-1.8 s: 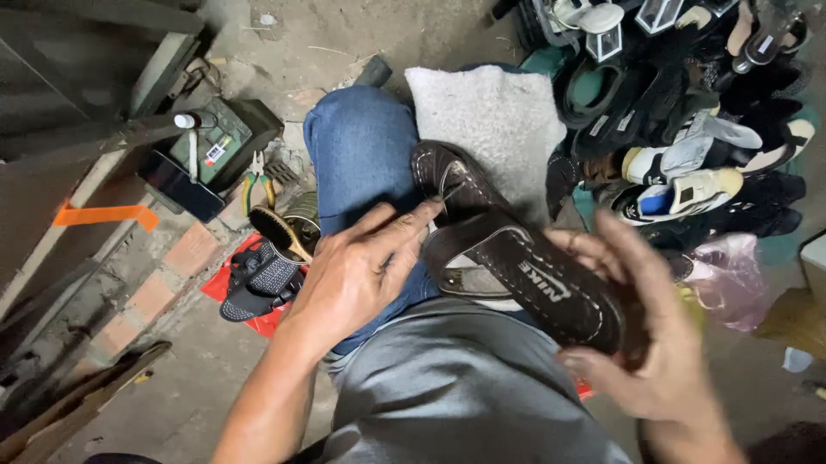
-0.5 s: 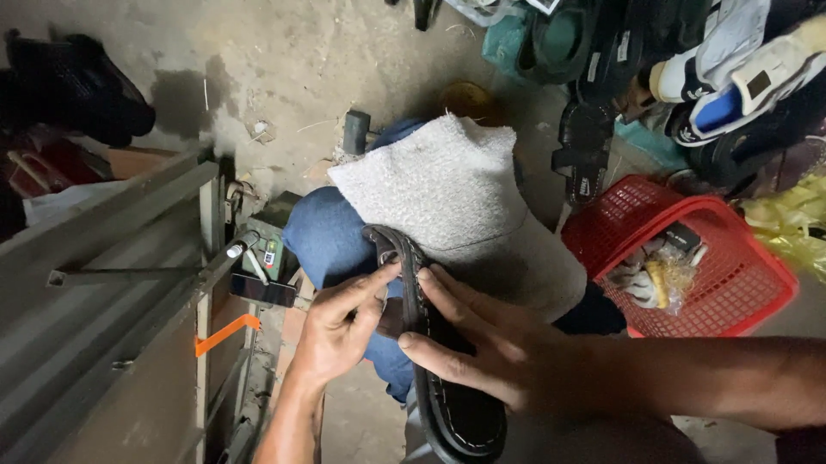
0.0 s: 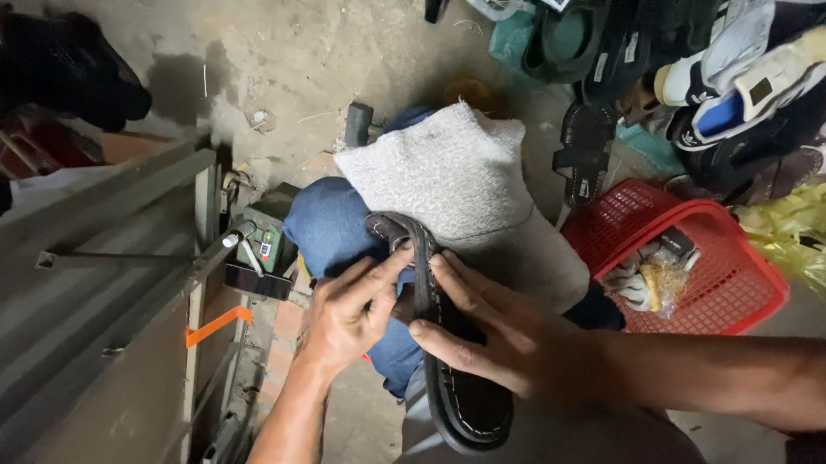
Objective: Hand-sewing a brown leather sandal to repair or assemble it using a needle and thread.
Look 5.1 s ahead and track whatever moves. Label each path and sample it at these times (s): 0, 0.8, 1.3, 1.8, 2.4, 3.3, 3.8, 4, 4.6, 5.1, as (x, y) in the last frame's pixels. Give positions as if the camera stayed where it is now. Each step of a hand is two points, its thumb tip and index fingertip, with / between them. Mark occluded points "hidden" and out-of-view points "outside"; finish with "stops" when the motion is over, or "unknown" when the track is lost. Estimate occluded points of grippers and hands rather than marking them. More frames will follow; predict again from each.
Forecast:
brown leather sandal: (439, 333) (424, 342) (431, 350) (426, 334) (425, 327) (425, 339) (416, 331) (416, 331) (428, 330) (438, 319)
sewing awl needle: (394, 258) (383, 285) (387, 304) (380, 293) (384, 282) (336, 321) (345, 322) (345, 322) (354, 317) (386, 316)
dark sewing thread: (475, 233) (475, 233) (476, 239) (443, 283) (438, 264) (372, 288) (378, 296) (380, 291) (376, 293) (400, 290)
left hand: (390, 279)/(404, 249) (385, 301)/(384, 281) (389, 314)/(379, 320) (394, 297)/(369, 313) (400, 286)/(379, 299) (363, 330)/(339, 325) (356, 320)/(347, 343) (352, 321)/(348, 343) (377, 308)/(375, 301) (402, 316)/(403, 337)
right hand: (461, 365)/(422, 333) (437, 383)/(404, 365) (519, 287)/(536, 283) (481, 346)/(467, 347) (460, 284)/(416, 251) (466, 235)/(356, 260) (480, 313)/(467, 311) (406, 339)/(373, 323) (371, 307)/(369, 306) (412, 300)/(385, 248)

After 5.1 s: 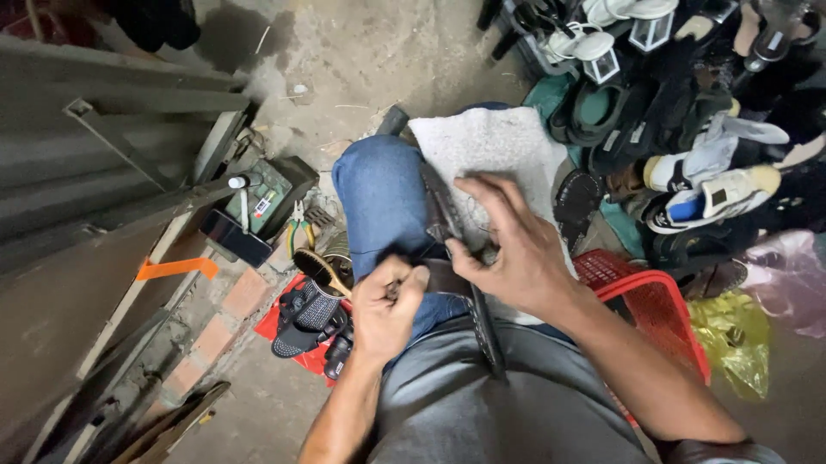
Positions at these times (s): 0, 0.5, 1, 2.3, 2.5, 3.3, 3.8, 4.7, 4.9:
brown leather sandal: (465, 273) (463, 265) (466, 265) (464, 263) (464, 263) (468, 261) (470, 257) (493, 245) (496, 247)
sewing awl needle: (407, 268) (398, 229) (431, 240) (243, 311) (359, 268) (401, 261) (407, 253) (441, 272) (449, 270)
dark sewing thread: (423, 250) (421, 224) (442, 234) (502, 225) (386, 250) stops
left hand: (422, 271)/(416, 292) (412, 227)/(401, 216) (427, 248)/(438, 228) (260, 292)/(251, 284) (385, 263)/(376, 228) (405, 258)/(424, 245) (408, 261)/(428, 240) (425, 310)/(433, 276) (445, 296)/(456, 264)
right hand: (455, 243)/(455, 181) (462, 239)/(477, 218) (467, 243)/(474, 206) (626, 200)/(624, 194) (556, 220)/(572, 181) (490, 254)/(478, 230) (516, 284)/(502, 249) (555, 281)/(508, 262) (569, 283)/(510, 264)

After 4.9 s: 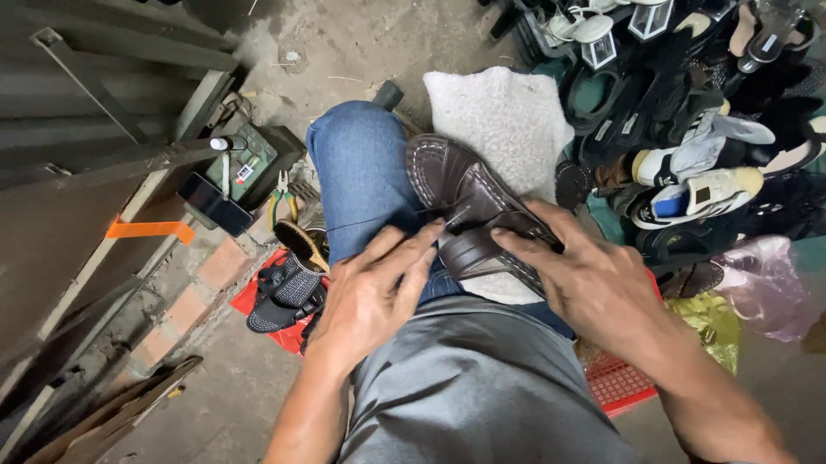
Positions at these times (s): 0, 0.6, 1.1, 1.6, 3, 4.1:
brown leather sandal: (483, 219) (500, 221) (502, 223) (502, 221) (477, 251) (466, 247)
sewing awl needle: (432, 231) (453, 219) (452, 221) (452, 220) (438, 201) (423, 187)
left hand: (426, 257)/(441, 226) (456, 243)/(470, 203) (456, 250)/(469, 205) (455, 248)/(469, 206) (403, 229)/(432, 203) (415, 205)/(432, 191)
right hand: (553, 257)/(496, 233) (597, 255)/(521, 233) (592, 265)/(519, 231) (579, 258)/(518, 229) (477, 277)/(486, 221) (501, 264)/(497, 194)

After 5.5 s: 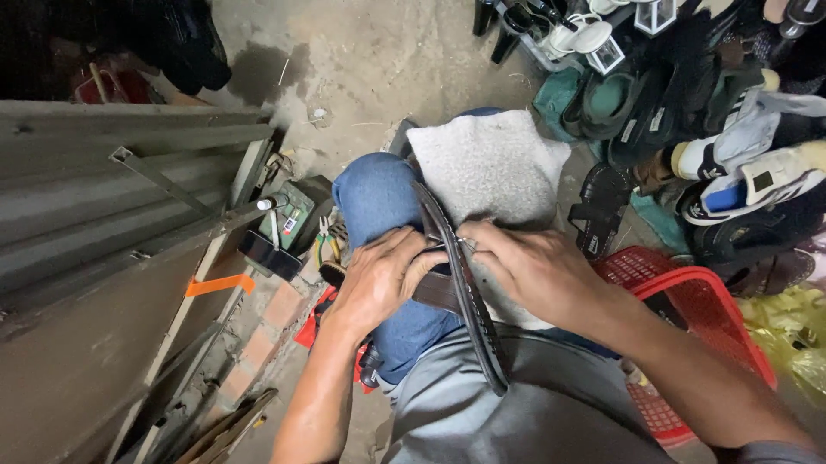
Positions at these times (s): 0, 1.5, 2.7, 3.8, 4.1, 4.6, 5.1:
brown leather sandal: (458, 284) (456, 277) (452, 280) (460, 273) (469, 267) (468, 266) (462, 258)
sewing awl needle: (435, 245) (385, 271) (387, 262) (419, 244) (439, 237) (432, 243) (425, 245)
dark sewing thread: (467, 241) (412, 261) (419, 251) hidden hidden hidden hidden
left hand: (446, 257)/(423, 264) (388, 272)/(365, 299) (408, 250)/(412, 244) (414, 250)/(426, 240) (433, 248)/(442, 231) (428, 252)/(436, 235) (422, 252)/(435, 239)
right hand: (482, 253)/(456, 229) (500, 280)/(488, 297) (435, 247)/(421, 227) (463, 267)/(460, 223) (472, 261)/(467, 221) (474, 260)/(471, 219) (485, 308)/(452, 275)

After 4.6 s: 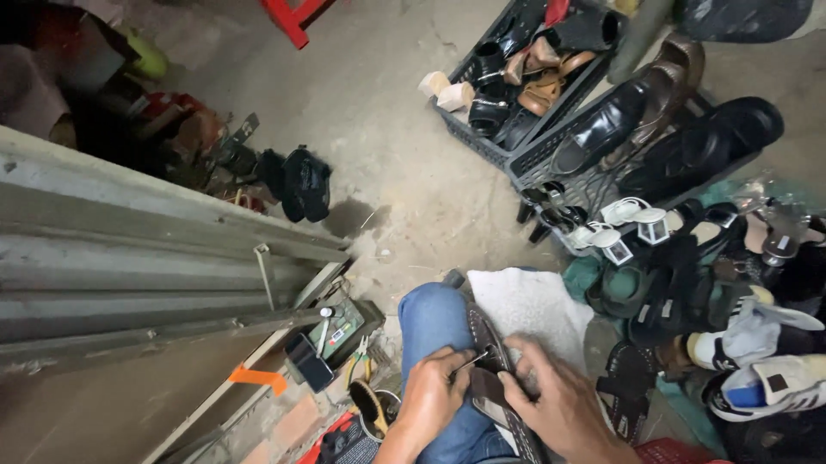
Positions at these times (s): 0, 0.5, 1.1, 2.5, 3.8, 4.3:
sewing awl needle: (472, 361) (465, 361) (488, 369) (292, 423) (439, 386) (438, 382)
dark sewing thread: hidden hidden (424, 373) (434, 383) (517, 376) (535, 389)
left hand: (467, 368)/(476, 356) (462, 367)/(475, 358) (485, 373)/(483, 354) (299, 414)/(295, 430) (442, 392)/(459, 375) (442, 388)/(455, 364)
right hand: (508, 381)/(508, 344) (513, 430)/(487, 391) (515, 427)/(503, 399) (548, 399)/(544, 392) (532, 391)/(562, 419) (562, 414)/(590, 439)

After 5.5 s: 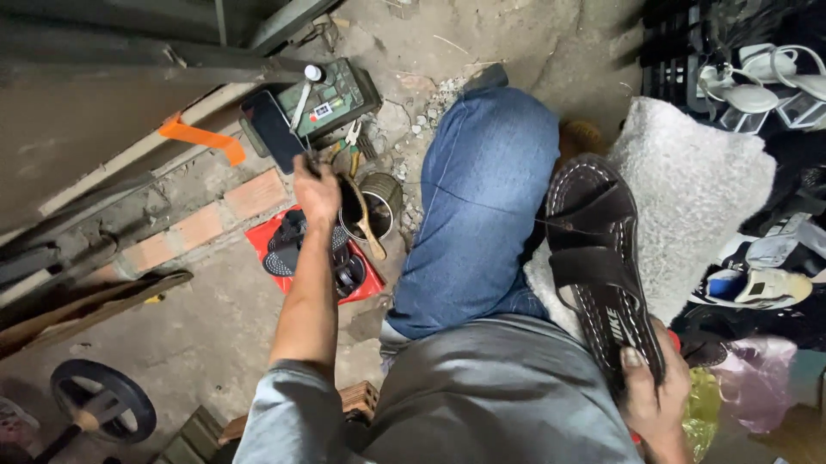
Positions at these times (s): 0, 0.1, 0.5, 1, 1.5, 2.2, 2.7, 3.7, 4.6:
brown leather sandal: (601, 268) (601, 271) (595, 338) (594, 321) (594, 321) (594, 321) (594, 321) (594, 321) (614, 323)
sewing awl needle: (314, 169) (298, 149) (286, 135) (312, 209) (530, 234) (686, 227) (728, 221) (522, 158) (518, 161)
white wax candle stick: (301, 106) (301, 106) (302, 111) (331, 173) (656, 286) (805, 281) (809, 271) (630, 239) (728, 231)
left hand: (322, 164)/(301, 154) (310, 147)/(291, 137) (297, 136)/(292, 135) (323, 206)/(325, 213) (541, 247)/(542, 222) (654, 272)/(674, 233) (690, 272)/(710, 227) (512, 191)/(513, 172) (506, 195)/(508, 175)
right hand: (632, 352)/(627, 324) (638, 357)/(625, 337) (681, 384)/(674, 350) (751, 287)/(765, 277) (642, 310)/(682, 290) (751, 303)/(756, 268) (778, 301)/(768, 261) (634, 249)/(625, 244) (656, 364)/(652, 340)

